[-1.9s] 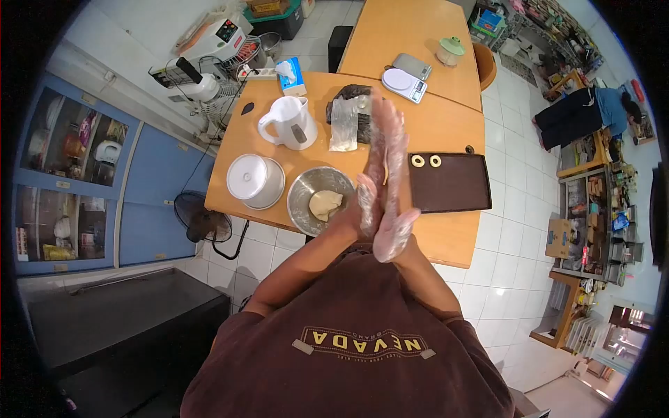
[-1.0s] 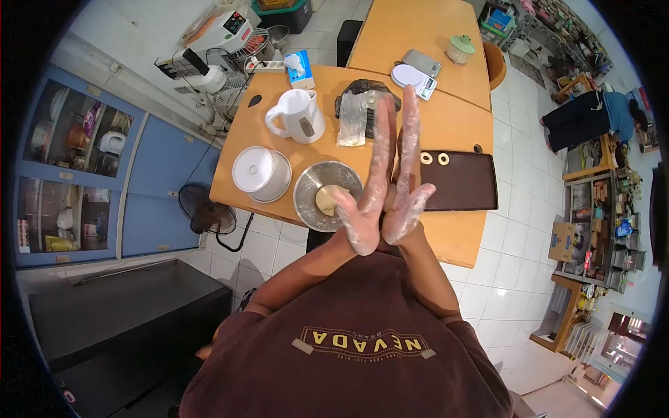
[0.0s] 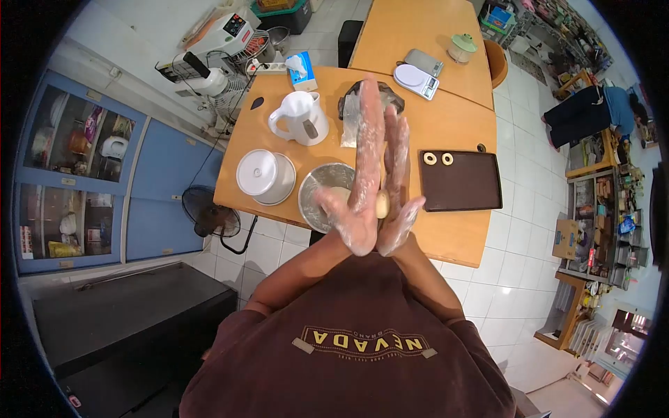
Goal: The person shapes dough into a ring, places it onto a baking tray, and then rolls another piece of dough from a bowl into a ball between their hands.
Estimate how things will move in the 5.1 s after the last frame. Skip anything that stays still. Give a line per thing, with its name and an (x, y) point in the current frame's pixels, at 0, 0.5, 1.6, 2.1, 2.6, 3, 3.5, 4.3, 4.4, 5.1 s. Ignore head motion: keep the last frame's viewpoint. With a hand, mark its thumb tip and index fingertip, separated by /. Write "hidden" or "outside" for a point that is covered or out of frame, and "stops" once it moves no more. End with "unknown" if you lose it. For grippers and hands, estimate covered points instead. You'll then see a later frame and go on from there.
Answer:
small dough ball: (382, 204) (396, 208) (413, 213) (403, 204) (405, 188) (406, 177) (417, 179) (393, 180) (393, 181) (396, 192)
left hand: (306, 201)/(367, 92) (337, 250)/(387, 117) (386, 218)/(402, 131) (380, 189)/(391, 126) (360, 155)/(381, 115) (362, 133)/(392, 97) (383, 161)/(407, 112) (332, 128)/(377, 88) (350, 144)/(385, 104) (347, 158)/(390, 119)
right hand: (429, 218)/(399, 116) (450, 213)/(420, 108) (452, 221)/(428, 123) (435, 214)/(409, 128) (413, 193)/(393, 127) (441, 169)/(422, 114) (442, 166)/(434, 108) (412, 204)/(397, 128) (414, 210)/(397, 131) (450, 215)/(411, 116)

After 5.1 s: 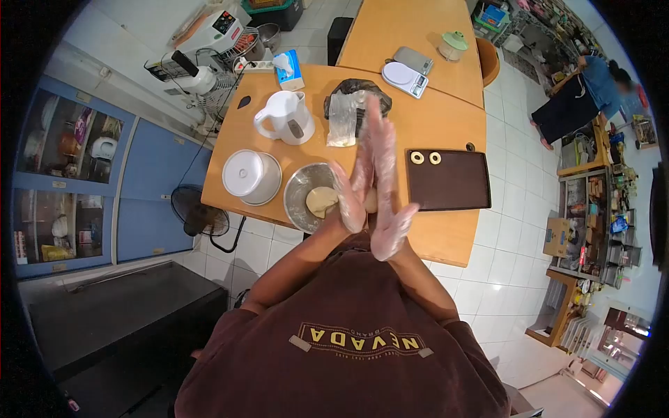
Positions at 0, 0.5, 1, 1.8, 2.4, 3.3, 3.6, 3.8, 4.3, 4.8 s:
small dough ball: (371, 200) (354, 194) (362, 204) (367, 215) (378, 216) (362, 197) (363, 197) (364, 196) (365, 195) (365, 189)
left hand: (321, 166)/(369, 122) (282, 145)/(339, 93) (287, 173)/(347, 103) (326, 185)/(362, 109) (404, 205)/(398, 131) (300, 151)/(353, 94) (322, 182)/(367, 116) (324, 189)/(370, 120) (308, 163)/(349, 87) (311, 138)/(344, 82)
right hand: (424, 226)/(387, 122) (390, 221)/(364, 128) (413, 210)/(386, 120) (429, 239)/(394, 132) (451, 227)/(414, 126) unknown

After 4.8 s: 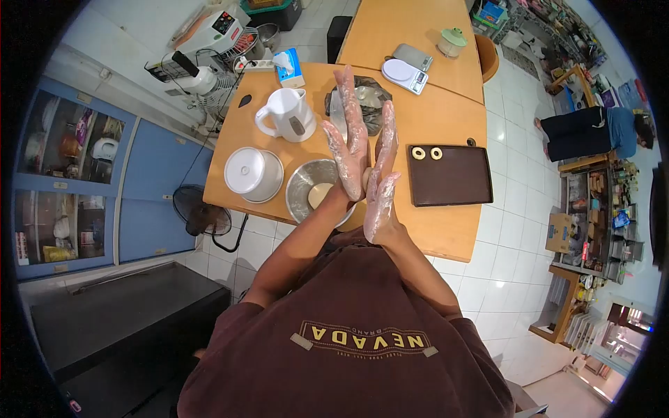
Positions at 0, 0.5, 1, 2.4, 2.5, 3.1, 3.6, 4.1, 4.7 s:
small dough ball: (367, 179) (384, 189) (375, 190) hidden hidden hidden (376, 181) hidden hidden
left hand: (313, 127)/(345, 75) (337, 183)/(379, 110) (318, 168)/(361, 95) (301, 157)/(354, 83) (324, 174)/(357, 85) (335, 164)/(377, 94) (293, 154)/(371, 104) unknown

